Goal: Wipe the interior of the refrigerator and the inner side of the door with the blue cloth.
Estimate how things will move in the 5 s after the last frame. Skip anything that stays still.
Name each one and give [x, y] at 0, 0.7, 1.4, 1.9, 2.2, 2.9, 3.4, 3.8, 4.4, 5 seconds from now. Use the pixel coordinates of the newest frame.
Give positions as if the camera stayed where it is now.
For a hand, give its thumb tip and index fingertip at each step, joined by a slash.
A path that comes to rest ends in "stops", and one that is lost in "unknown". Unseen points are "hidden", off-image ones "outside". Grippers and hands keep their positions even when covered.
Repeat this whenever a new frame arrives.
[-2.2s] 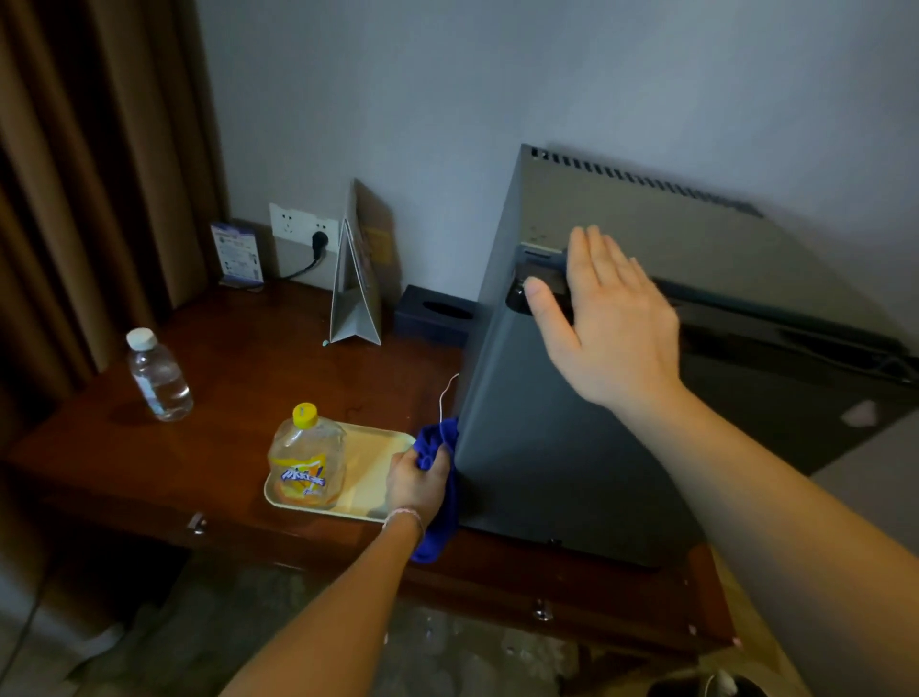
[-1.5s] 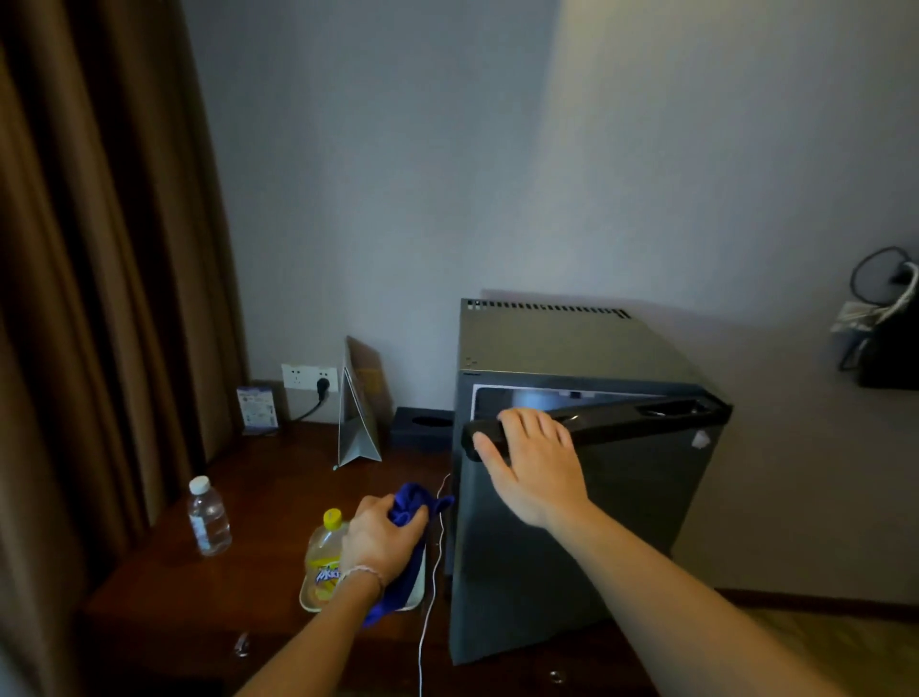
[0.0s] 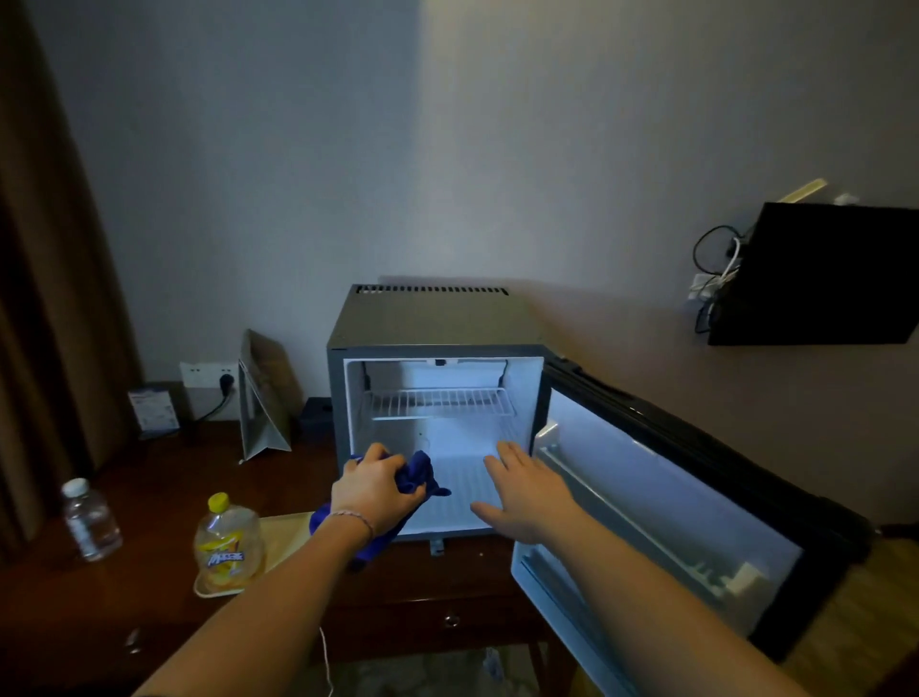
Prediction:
blue cloth: [402, 489] [425, 488] [436, 492] [424, 499] [445, 483] [446, 505] [439, 502] [397, 525] [388, 491] [393, 521]
left hand: [428, 486]/[406, 480] [441, 493]/[427, 482] [440, 511]/[428, 455] [426, 517]/[410, 487] [429, 522]/[403, 514] [396, 529]/[379, 493] [367, 496]/[350, 458] [365, 490]/[353, 459] [361, 487]/[346, 456] [363, 489]/[344, 453]
right hand: [473, 498]/[488, 450] [449, 523]/[471, 472] [428, 526]/[427, 483] [401, 492]/[403, 482] [443, 476]/[446, 465] [411, 507]/[426, 483] [414, 503]/[416, 487] [372, 526]/[373, 506] [365, 490]/[371, 485] [364, 521]/[365, 504]

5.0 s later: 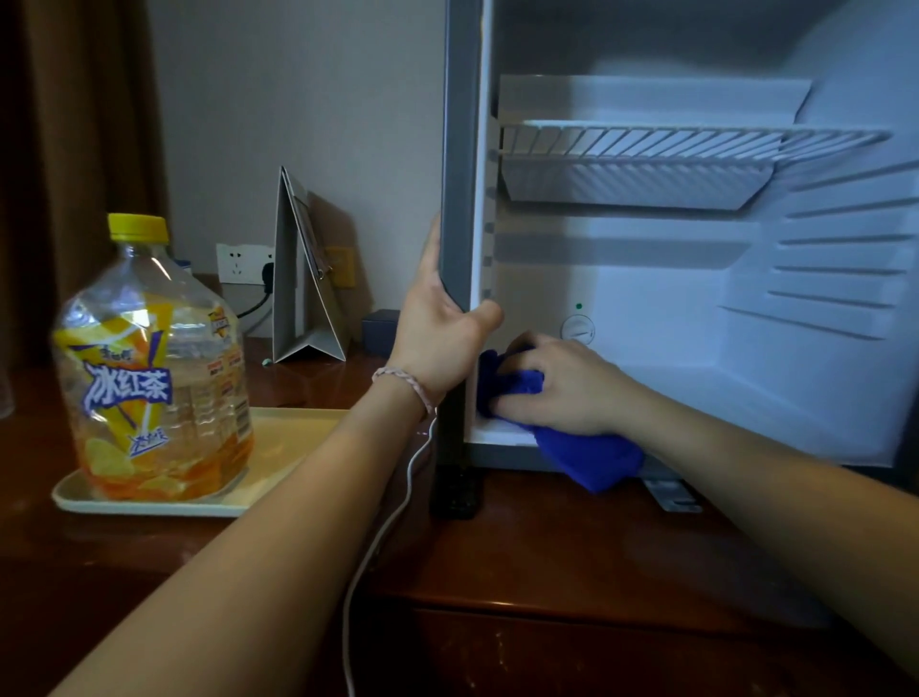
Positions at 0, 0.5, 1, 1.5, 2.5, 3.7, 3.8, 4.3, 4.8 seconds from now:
blue cloth: [557, 421] [526, 384] [610, 449] [555, 375] [616, 381] [680, 384] [686, 392] [735, 425] [671, 382]
left hand: [495, 311]/[455, 224] [491, 313]/[452, 230] [504, 315]/[455, 225] [493, 314]/[451, 227] [496, 312]/[454, 226] [487, 331]/[447, 260] stops
right hand: [490, 403]/[485, 390] [482, 374]/[494, 381] [538, 424]/[554, 422] [514, 366]/[543, 382] [577, 372]/[607, 380] [636, 372]/[662, 381] [643, 379]/[665, 388] [682, 409]/[690, 404] [639, 376]/[645, 374]

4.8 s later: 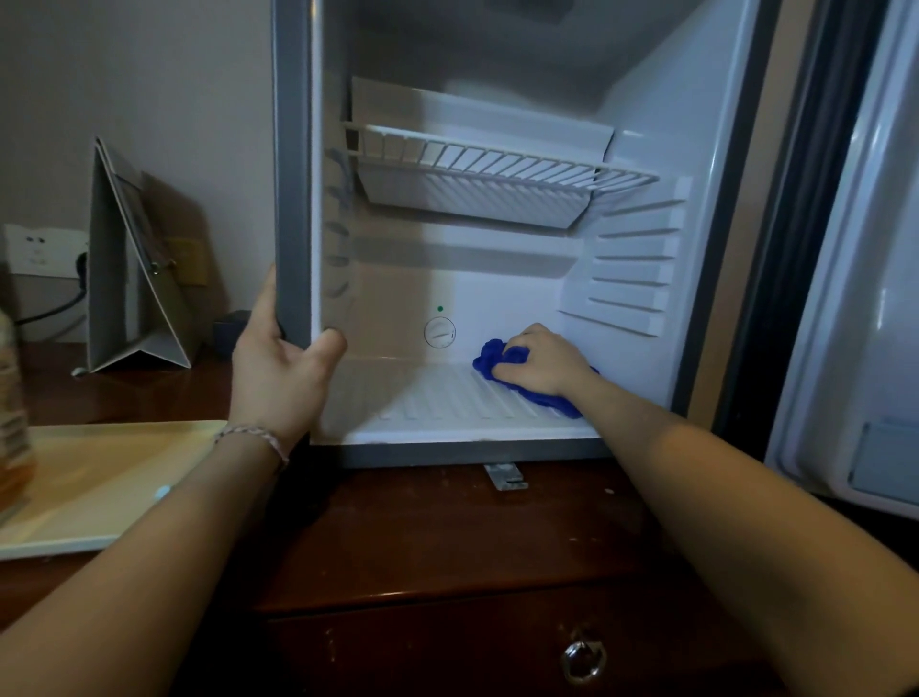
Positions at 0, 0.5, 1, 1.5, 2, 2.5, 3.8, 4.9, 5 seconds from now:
blue cloth: [520, 377] [542, 399] [524, 334] [446, 310] [409, 316] [523, 326] [515, 346] [518, 346] [508, 347]
left hand: [337, 329]/[289, 256] [330, 270]/[315, 250] [319, 281]/[309, 256] [321, 273]/[315, 255] [314, 269]/[310, 257] [325, 293]/[310, 276] stops
right hand: [493, 371]/[499, 370] [504, 387]/[510, 385] [525, 290]/[528, 303] [428, 274]/[455, 272] [372, 299]/[383, 286] [498, 328]/[511, 317] [504, 353]/[510, 342] [501, 350]/[510, 336] [488, 350]/[496, 336]

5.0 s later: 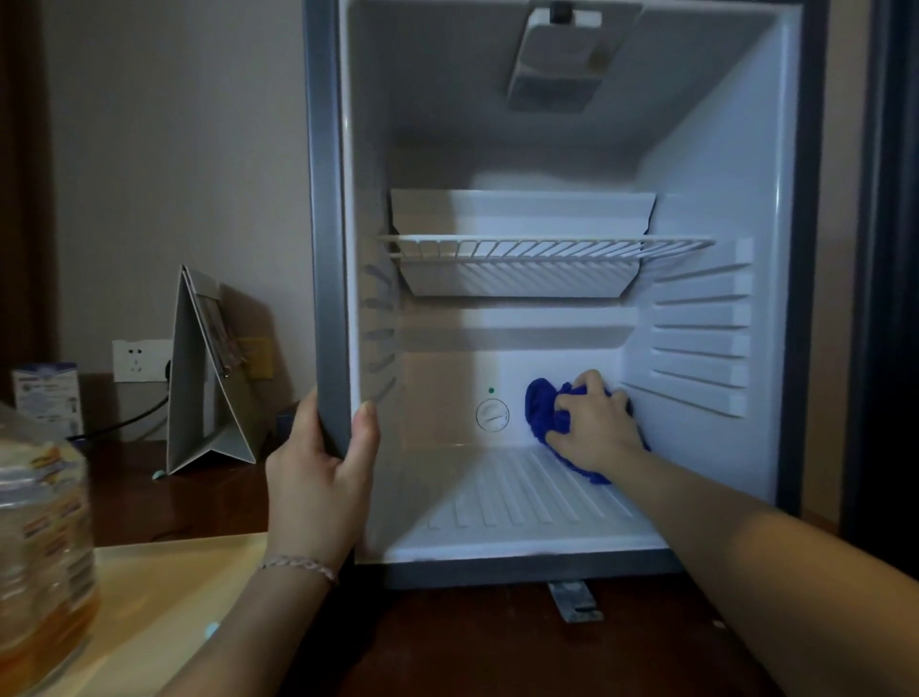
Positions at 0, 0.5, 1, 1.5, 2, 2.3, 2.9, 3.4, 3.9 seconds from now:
blue cloth: [569, 425] [466, 327] [480, 331] [592, 340] [456, 332] [547, 335] [501, 338] [435, 395] [406, 387]
right hand: [546, 430]/[554, 413] [421, 327]/[423, 298] [441, 331]/[444, 301] [562, 319]/[569, 308] [415, 320]/[416, 297] [515, 318]/[522, 299] [467, 319]/[475, 303] [417, 359]/[426, 355] [430, 343]/[425, 349]

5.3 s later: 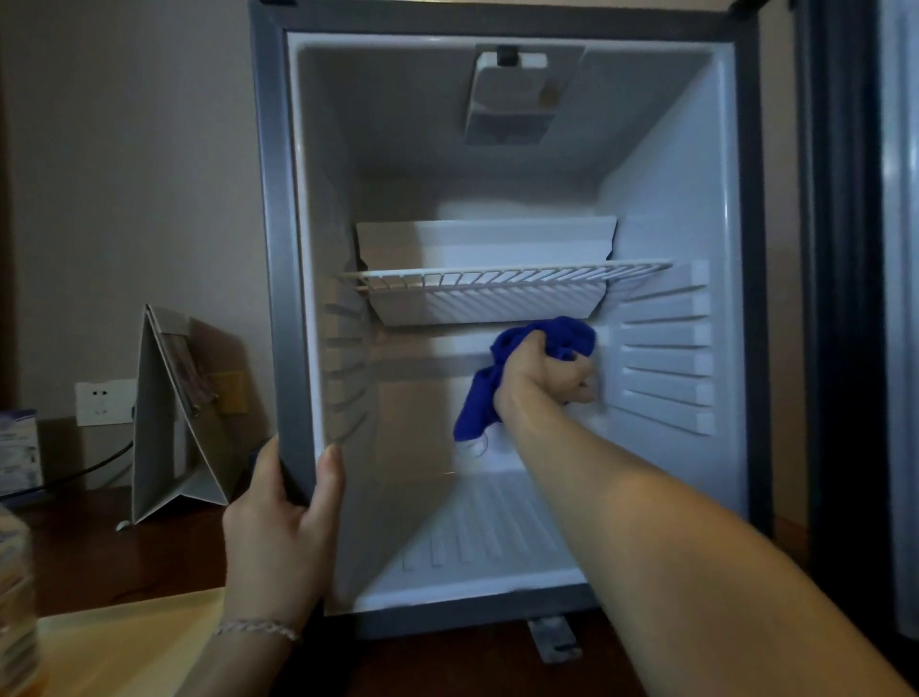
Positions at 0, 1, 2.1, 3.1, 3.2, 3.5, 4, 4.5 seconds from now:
blue cloth: [505, 368] [469, 379] [399, 535] [372, 547] [371, 539] [377, 534] [384, 533] [390, 472]
left hand: [333, 449]/[317, 431] [338, 453]/[324, 425] [321, 445]/[327, 442] [302, 447]/[323, 468] [303, 447]/[322, 468] [304, 448]/[320, 454] [302, 443]/[327, 465] [302, 445]/[312, 445]
right hand: [535, 332]/[558, 355] [488, 343]/[508, 357] [367, 450]/[370, 464] [361, 454]/[360, 470] [370, 446]/[369, 462] [364, 436]/[365, 444] [355, 439]/[370, 448] [371, 401]/[379, 411]

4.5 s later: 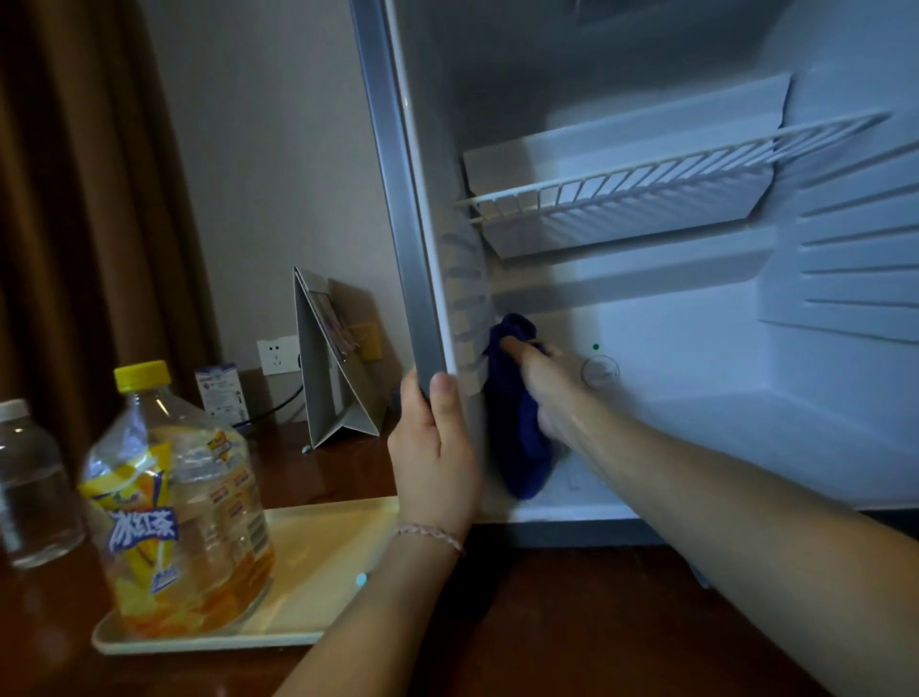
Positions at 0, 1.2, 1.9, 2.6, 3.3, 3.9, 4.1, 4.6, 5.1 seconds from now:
blue cloth: [514, 407] [514, 451] [518, 428] [505, 433] [503, 403] [505, 393] [512, 383] [502, 398] [510, 380]
left hand: [432, 376]/[440, 379] [438, 378]/[452, 394] [432, 377]/[451, 405] [432, 378]/[451, 397] [431, 375]/[452, 387] [433, 374]/[456, 396] stops
right hand: [489, 338]/[498, 348] [487, 367]/[488, 378] [479, 334]/[495, 344] [476, 342]/[484, 355] [486, 327]/[493, 340] [468, 307]/[480, 312] [482, 303]/[494, 309] [476, 311]/[491, 330] [485, 301]/[496, 309]

